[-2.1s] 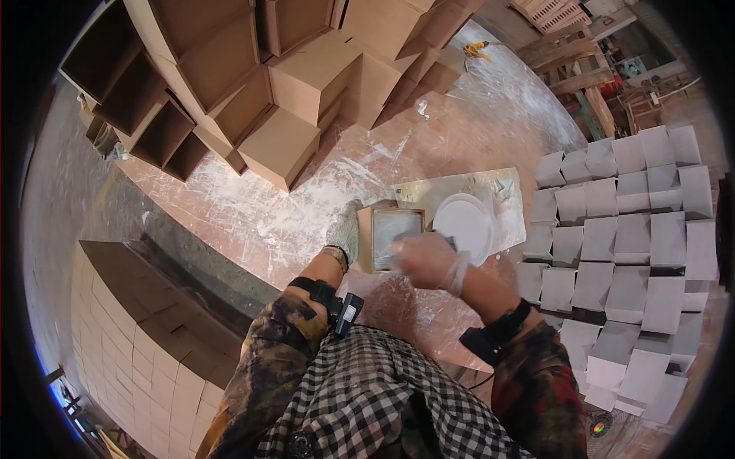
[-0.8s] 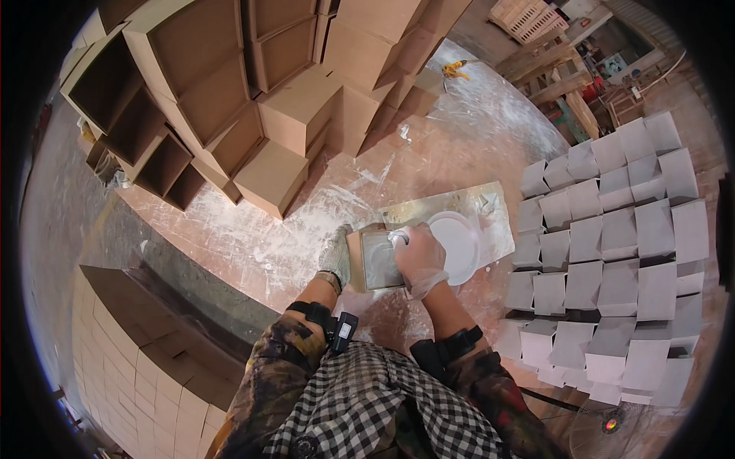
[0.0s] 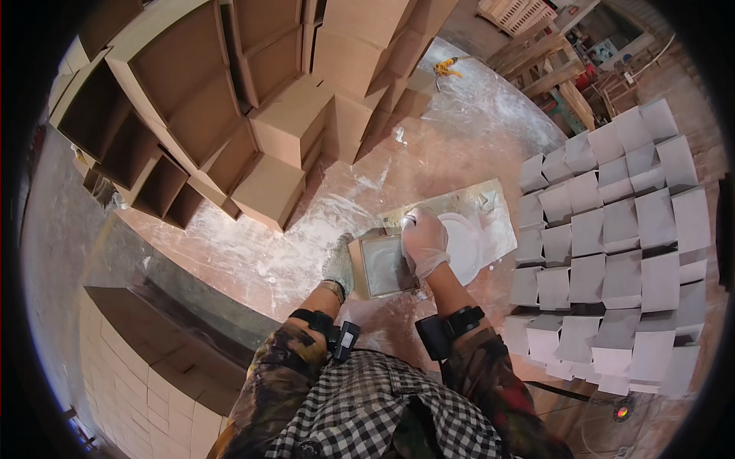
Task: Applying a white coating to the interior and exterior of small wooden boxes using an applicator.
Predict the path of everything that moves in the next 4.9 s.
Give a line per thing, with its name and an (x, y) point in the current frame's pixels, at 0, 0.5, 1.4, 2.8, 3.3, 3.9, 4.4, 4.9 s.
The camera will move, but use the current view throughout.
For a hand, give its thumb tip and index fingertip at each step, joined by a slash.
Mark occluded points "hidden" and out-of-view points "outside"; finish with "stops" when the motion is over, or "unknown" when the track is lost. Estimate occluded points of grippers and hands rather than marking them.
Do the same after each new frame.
gray cloth applicator: (409, 225) (416, 267) (399, 237) (363, 235) (383, 284) (408, 284) (426, 285) (415, 282)
right hand: (408, 221)/(413, 222) (417, 255)/(419, 257) (398, 226)/(400, 226) (366, 231)/(364, 227) (383, 282)/(379, 279) (401, 289)/(402, 286) (418, 286)/(420, 280) (413, 281)/(413, 276)

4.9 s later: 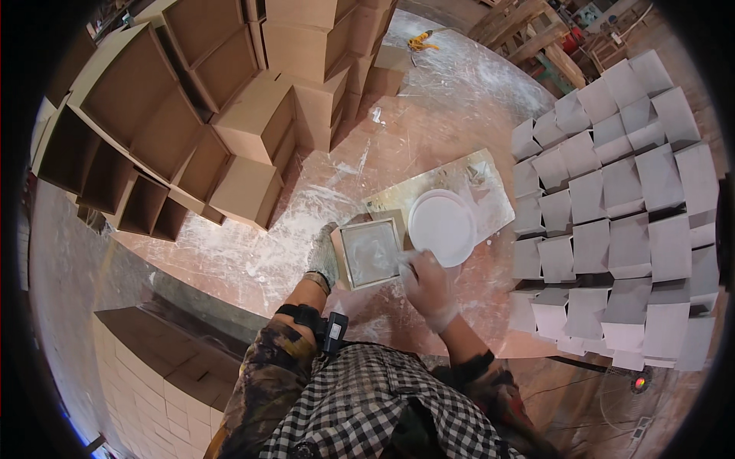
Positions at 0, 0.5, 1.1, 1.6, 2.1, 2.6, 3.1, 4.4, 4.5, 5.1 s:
gray cloth applicator: (407, 265) (403, 275) (398, 243) (371, 278) (386, 272) (372, 266) (368, 263) (348, 238) (348, 224) (442, 303)
left hand: (330, 223)/(344, 229) (330, 222)/(345, 227) (332, 224)/(348, 227) (335, 226)/(350, 229) (332, 225)/(351, 231) (337, 225)/(358, 229) (338, 226)/(350, 228) (346, 224)/(353, 224) (343, 223)/(352, 223) (337, 217)/(358, 221)
right hand: (405, 265)/(404, 260) (404, 262)/(403, 261) (396, 238)/(397, 233) (372, 276)/(372, 277) (402, 279)/(400, 277) (381, 268)/(382, 269) (373, 258)/(370, 256) (355, 237)/(354, 234) (348, 220)/(349, 217) (431, 311)/(430, 295)

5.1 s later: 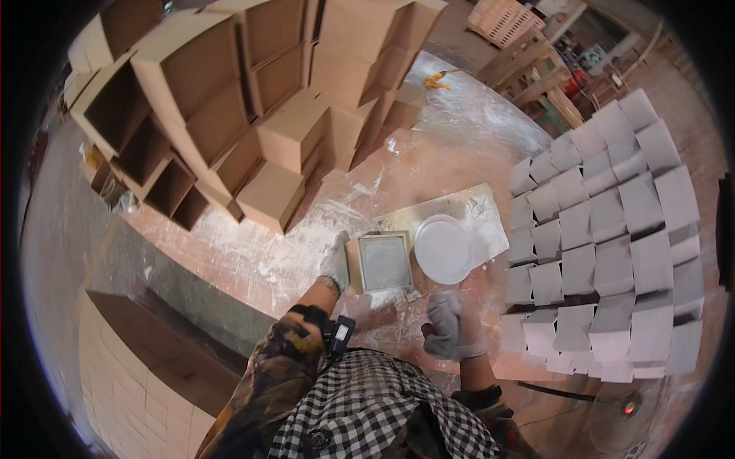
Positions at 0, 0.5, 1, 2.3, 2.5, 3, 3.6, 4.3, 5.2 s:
small wooden box: (381, 262) (379, 268) (374, 269) (374, 261) (375, 262) (376, 261) (351, 250) (351, 257) (358, 258)
gray cloth applicator: (442, 317) (426, 313) (425, 310) (407, 253) (400, 275) (408, 252) (457, 288) (458, 268) (423, 290)
left hand: (351, 234)/(368, 241) (359, 258)/(364, 251) (367, 255)/(371, 252) (368, 293)/(362, 284) (369, 292)/(362, 287) (372, 292)/(363, 287) (355, 283)/(353, 274) (344, 291)/(351, 278) (342, 300)/(347, 273)
right hand: (432, 323)/(431, 309) (438, 309)/(431, 300) (439, 293)/(429, 285) (409, 246)/(407, 244) (402, 274)/(401, 273) (409, 250)/(408, 251) (466, 272)/(455, 267) (459, 255)/(454, 252) (424, 279)/(422, 276)

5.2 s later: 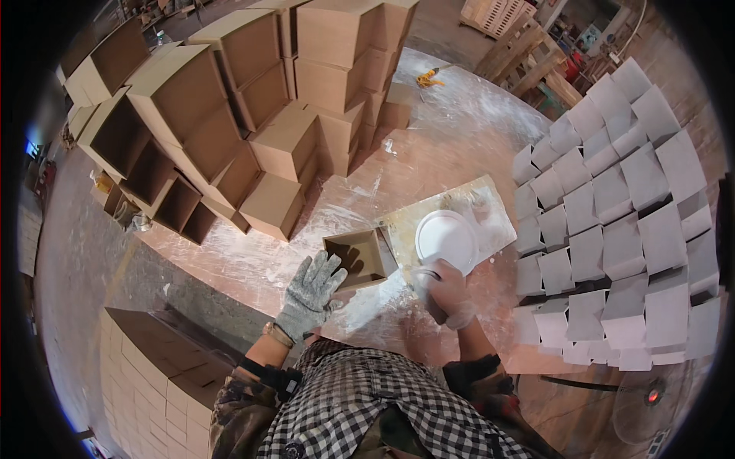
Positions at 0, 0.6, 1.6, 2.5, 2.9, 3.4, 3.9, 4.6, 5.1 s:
small wooden box: (355, 258) (357, 261) (360, 260) (369, 266) (370, 266) (370, 266) (356, 257) (372, 261) (372, 262)
gray cloth applicator: (424, 286) (392, 282) (415, 299) (388, 286) (383, 308) (389, 282) (424, 317) (385, 288) (389, 290)
left hand: (343, 301)/(345, 274) (342, 297)/(342, 278) (330, 276)/(342, 267) (352, 300)/(360, 294) (355, 298)/(359, 292) (355, 297)/(359, 291) (365, 293)/(364, 286) (358, 304)/(369, 291) (363, 305)/(371, 291)
right hand: (424, 274)/(422, 271) (387, 274)/(393, 276) (414, 282)/(413, 278) (386, 278)/(391, 283) (384, 296)/(388, 300) (389, 275)/(390, 275) (432, 300)/(425, 292) (393, 279)/(395, 281) (394, 282)/(399, 282)

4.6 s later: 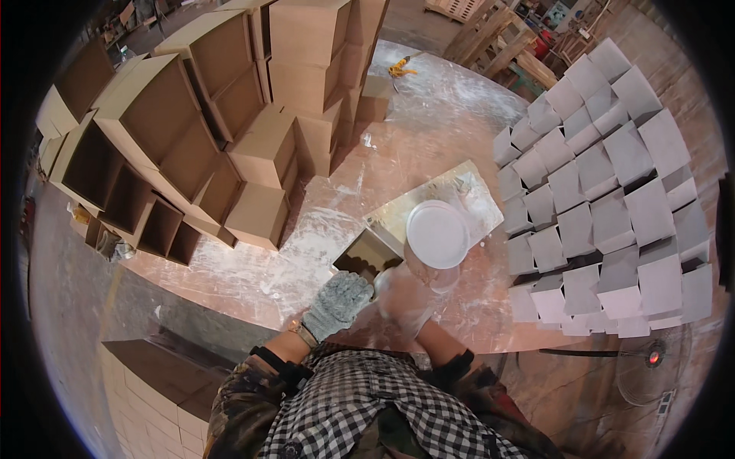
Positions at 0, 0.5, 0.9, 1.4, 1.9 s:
gray cloth applicator: (384, 286) (388, 287) (409, 265) (403, 314) (366, 301)
left hand: (359, 305)/(368, 290) (364, 305)/(370, 290) (364, 305)/(370, 286) (348, 306)/(360, 284) (339, 281)/(336, 277)
right hand: (391, 276)/(393, 277) (392, 278)/(398, 278) (403, 263)/(406, 266) (398, 304)/(396, 295) (369, 293)/(371, 292)

